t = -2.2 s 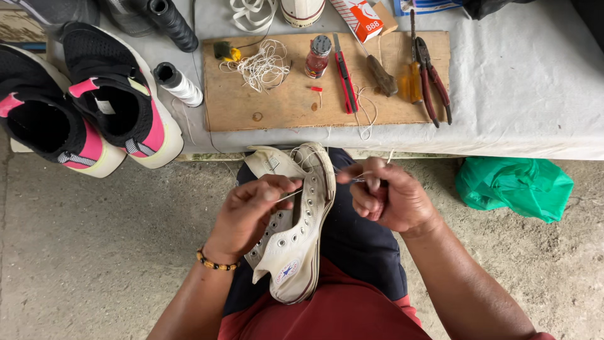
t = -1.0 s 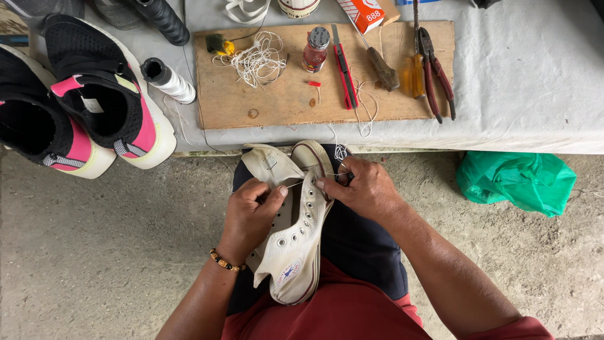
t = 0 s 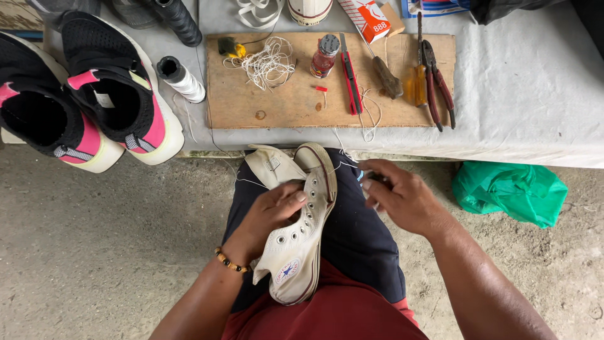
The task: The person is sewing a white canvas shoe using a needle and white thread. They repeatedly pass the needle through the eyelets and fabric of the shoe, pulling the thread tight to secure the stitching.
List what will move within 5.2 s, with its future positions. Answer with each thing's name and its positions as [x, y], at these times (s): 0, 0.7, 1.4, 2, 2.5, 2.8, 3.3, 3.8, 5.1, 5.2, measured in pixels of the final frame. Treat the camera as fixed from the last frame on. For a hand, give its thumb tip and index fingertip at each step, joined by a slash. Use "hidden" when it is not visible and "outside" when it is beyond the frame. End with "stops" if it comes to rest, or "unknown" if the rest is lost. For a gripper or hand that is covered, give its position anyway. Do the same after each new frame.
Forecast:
dark-handled stitching awl needle: [374, 178] [354, 187] [339, 184] [339, 178] [339, 180] [345, 172] stops
white sewing thread: [347, 161] [346, 154] [346, 154] [346, 154] [346, 154] [293, 185] [283, 187] [277, 188] [278, 167] [287, 180]
left hand: [304, 197]/[308, 196] [320, 199]/[318, 189] [323, 202]/[321, 192] [324, 208]/[322, 200] [323, 204]/[320, 198] [293, 200]/[288, 200] [260, 195]/[262, 194] [271, 188]/[271, 184] [277, 177]/[274, 177] [275, 181]/[275, 178]
right hand: [367, 184]/[361, 168] [350, 184]/[337, 172] [342, 182]/[337, 179] [336, 174]/[333, 181] [339, 183]/[334, 175] [342, 181]/[342, 166] [340, 182]/[338, 172] [336, 174]/[340, 169] stops

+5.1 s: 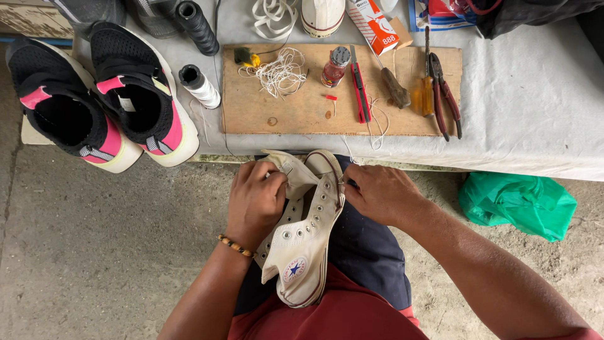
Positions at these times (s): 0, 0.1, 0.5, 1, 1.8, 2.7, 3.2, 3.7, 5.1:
dark-handled stitching awl needle: [350, 182] [350, 183] [347, 183] [344, 185] [357, 184] [362, 184] [360, 183] [361, 186] [372, 191]
white sewing thread: [287, 174] [296, 186] [274, 191] [254, 201] [257, 203] [258, 204] [261, 206] [260, 205] [357, 180]
left hand: [286, 183]/[283, 184] [284, 187]/[284, 184] [251, 184]/[254, 187] [309, 204]/[313, 202] [321, 201]/[324, 195] [325, 196]/[329, 194] [329, 199]/[333, 195] [328, 196]/[332, 193] [321, 197]/[325, 194]
right hand: [346, 182]/[350, 181] [346, 184]/[350, 180] [345, 184]/[348, 180] [343, 182]/[348, 181] [343, 184]/[365, 183] [341, 187]/[369, 185] [341, 189]/[370, 184] [355, 192]/[354, 179] [366, 193]/[357, 180]

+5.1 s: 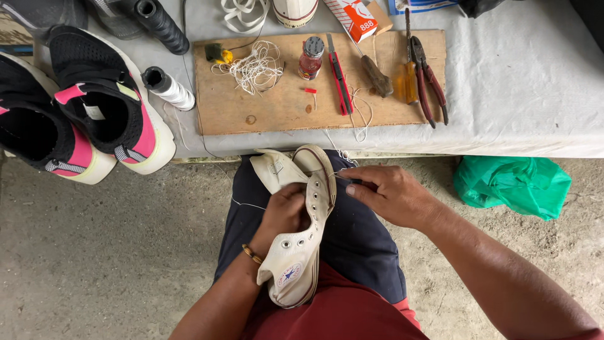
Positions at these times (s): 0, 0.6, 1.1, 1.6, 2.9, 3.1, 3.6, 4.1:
dark-handled stitching awl needle: [359, 183] [356, 185] [336, 181] [338, 178] [333, 179] [342, 177] [348, 182] [359, 175]
white sewing thread: [340, 174] [341, 171] [332, 149] [332, 149] [244, 209] [247, 209] [337, 168] [339, 167]
left hand: [309, 192]/[314, 188] [314, 196]/[317, 189] [316, 200]/[316, 189] [300, 190]/[300, 183] [305, 200]/[308, 186] [307, 196]/[313, 188] [303, 187]/[307, 182] [310, 194]/[316, 187]
right hand: [352, 186]/[343, 173] [353, 189]/[346, 179] [338, 183]/[334, 183] [333, 186]/[330, 175] [332, 178]/[333, 176] [329, 180]/[354, 174] [328, 188]/[336, 184] [340, 186]/[345, 181]

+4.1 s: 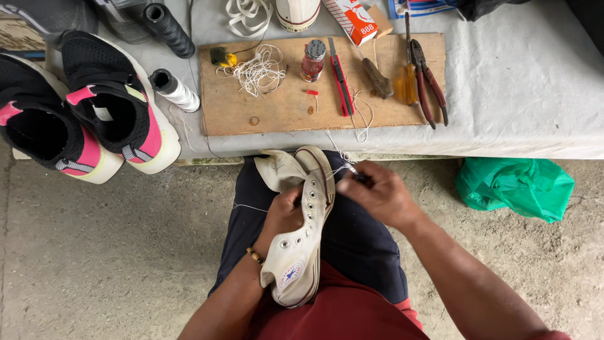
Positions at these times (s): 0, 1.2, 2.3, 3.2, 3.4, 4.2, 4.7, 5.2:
dark-handled stitching awl needle: [360, 176] [354, 177] [428, 210] [466, 178] [474, 128] [358, 174] [341, 181] [341, 182]
white sewing thread: [340, 168] [299, 186] [355, 183] [428, 159] [431, 103] [341, 165] [322, 176] [324, 178]
left hand: [311, 195]/[318, 188] [271, 199]/[271, 191] [347, 162]/[348, 165] [342, 179]/[349, 177] [368, 182]/[369, 180] [294, 189]/[286, 188] [290, 199]/[293, 189] [290, 198]/[271, 214]
right hand: [340, 187]/[346, 182] [343, 180]/[333, 172] [405, 233]/[390, 209] [426, 183]/[423, 166] [443, 128]/[464, 85] [337, 177]/[338, 170] [320, 189]/[343, 180] [322, 191]/[341, 179]

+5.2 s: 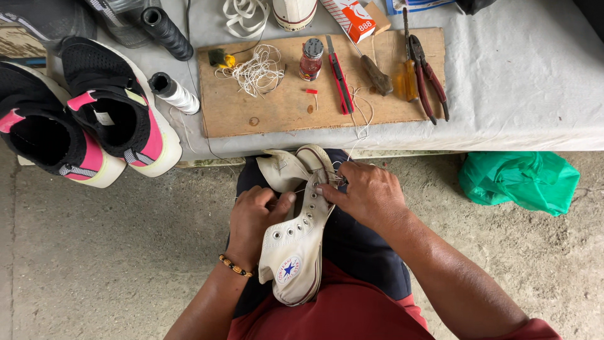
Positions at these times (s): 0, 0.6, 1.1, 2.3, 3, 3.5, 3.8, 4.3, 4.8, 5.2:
white canvas high-top shoe: [298, 226] [297, 225] [299, 225] [303, 217] [305, 218] [306, 220] stops
dark-handled stitching awl needle: [343, 179] [352, 176] [379, 192] [359, 189] [361, 192] [350, 188] [349, 188] [335, 186] [334, 181] [334, 179]
white sewing thread: [326, 176] [297, 186] [348, 173] [336, 169] [330, 148] stops
left hand: [291, 197]/[273, 213] [273, 193]/[267, 188] [323, 205]/[324, 203] [310, 194]/[301, 188] [300, 163]/[292, 148] [323, 195]/[320, 191] [322, 194]/[319, 188] [324, 198]/[321, 187] [323, 204]/[319, 198] [325, 199]/[322, 193]
right hand: [324, 189]/[342, 177] [334, 184]/[342, 167] [370, 190]/[372, 184] [352, 198]/[339, 185] [358, 197]/[348, 185] [344, 186]/[331, 175] [343, 186]/[330, 176] [336, 181]/[330, 178] [336, 177]/[334, 178] [333, 184]/[334, 178]

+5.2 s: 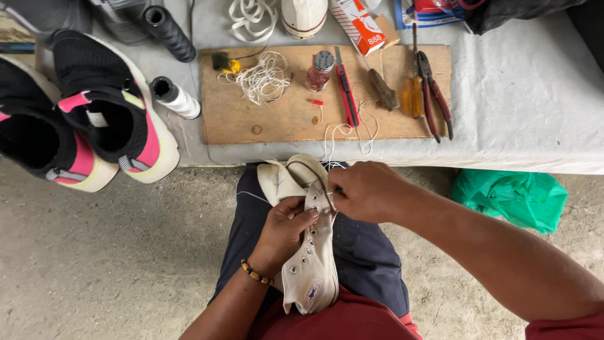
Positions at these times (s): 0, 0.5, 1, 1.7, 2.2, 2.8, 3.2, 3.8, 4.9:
dark-handled stitching awl needle: [334, 193] [341, 191] [338, 191] [335, 192] [339, 191] [347, 192] [368, 181] [349, 190] [352, 191]
white sewing thread: [330, 157] [329, 163] [328, 163] [330, 161] [329, 160] [333, 172] [341, 177] [318, 192] [333, 186]
left hand: [324, 212]/[321, 205] [286, 203]/[284, 204] [287, 208]/[287, 204] [302, 216]/[308, 209] [302, 210]/[313, 198] [311, 194]/[316, 202] [308, 192]/[311, 205] [261, 206]/[253, 219] [268, 201]/[263, 188]
right hand: [334, 198]/[334, 191] [336, 193]/[331, 181] [333, 194]/[338, 187] [331, 189]/[338, 186] [330, 191]/[344, 187] [337, 188]/[331, 197] [364, 174]/[362, 187] [348, 192]/[341, 196] [349, 192]/[342, 184]

